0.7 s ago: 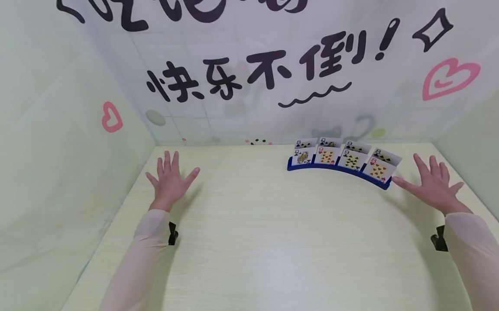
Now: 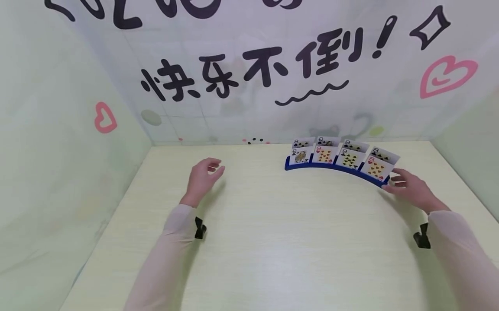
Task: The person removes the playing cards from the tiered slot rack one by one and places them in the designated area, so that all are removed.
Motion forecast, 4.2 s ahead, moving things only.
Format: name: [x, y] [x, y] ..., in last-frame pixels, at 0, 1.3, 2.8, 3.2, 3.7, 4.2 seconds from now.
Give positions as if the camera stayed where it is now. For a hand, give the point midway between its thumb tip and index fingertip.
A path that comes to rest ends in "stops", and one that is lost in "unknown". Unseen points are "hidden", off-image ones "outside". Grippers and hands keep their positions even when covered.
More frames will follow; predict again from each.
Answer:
queen of clubs playing card: [300, 156] [300, 154] [283, 151] [257, 149] [220, 146] [189, 156]
left hand: [215, 164] [286, 147] [268, 144] [242, 142] [204, 139] [176, 145]

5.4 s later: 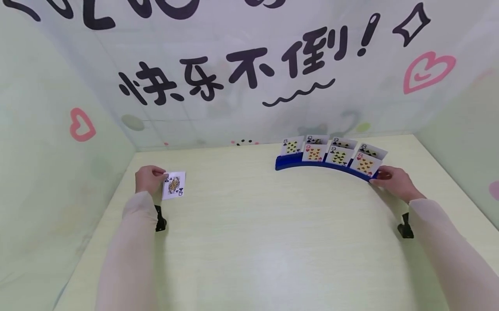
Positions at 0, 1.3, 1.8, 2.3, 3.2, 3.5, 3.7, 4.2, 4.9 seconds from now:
ten of spades playing card: [292, 146] [292, 146] [292, 146] [292, 146] [293, 147] [292, 146] [290, 146] [283, 141] [257, 150]
left hand: [159, 174] [167, 167] [205, 155] [253, 146] [281, 141] [280, 141] [278, 141] [271, 135] [243, 142]

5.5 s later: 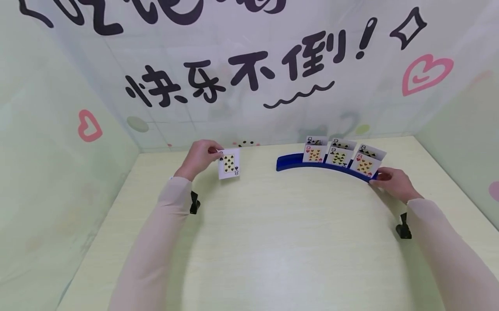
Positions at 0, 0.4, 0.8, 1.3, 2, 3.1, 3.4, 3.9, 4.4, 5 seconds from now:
ten of spades playing card: [229, 163] [208, 171] [204, 177] [203, 183] stops
left hand: [215, 153] [195, 158] [190, 165] [189, 171] [190, 174] [191, 171] [203, 165] [241, 161] [281, 154] [300, 145]

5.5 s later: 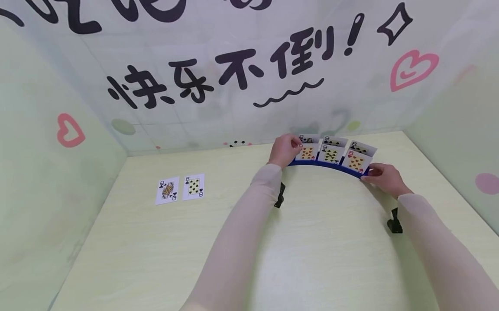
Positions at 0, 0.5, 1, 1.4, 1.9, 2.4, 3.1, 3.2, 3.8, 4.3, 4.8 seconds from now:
ten of hearts playing card: [307, 152] [307, 152] [307, 153] [304, 152] [291, 148] [269, 149] [233, 161] [229, 162] [218, 177] [218, 182] [220, 181]
left hand: [293, 146] [293, 145] [294, 149] [290, 147] [276, 143] [254, 144] [218, 153] [213, 154] [201, 166] [202, 170] [205, 173]

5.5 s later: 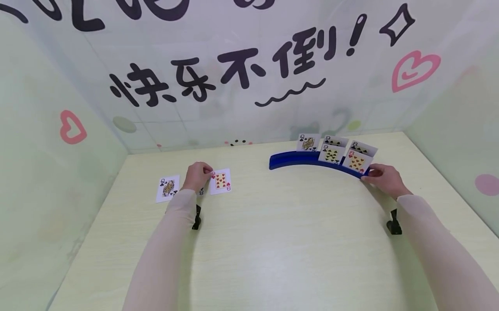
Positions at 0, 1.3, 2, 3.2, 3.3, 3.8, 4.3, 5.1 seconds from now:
queen of spades playing card: [308, 143] [308, 143] [308, 143] [305, 145] [304, 145] [300, 143] [285, 143] [255, 166]
left hand: [205, 172] [257, 149] [285, 138] [292, 141] [291, 141] [285, 139] [270, 137] [242, 155]

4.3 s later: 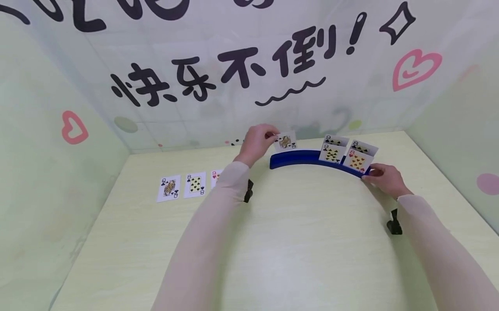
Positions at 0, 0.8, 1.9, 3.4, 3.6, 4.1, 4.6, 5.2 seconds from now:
queen of spades playing card: [285, 142] [256, 165] [244, 174] stops
left hand: [270, 136] [242, 155] [230, 163] [231, 167] [231, 165] [258, 158] [291, 153] [314, 144]

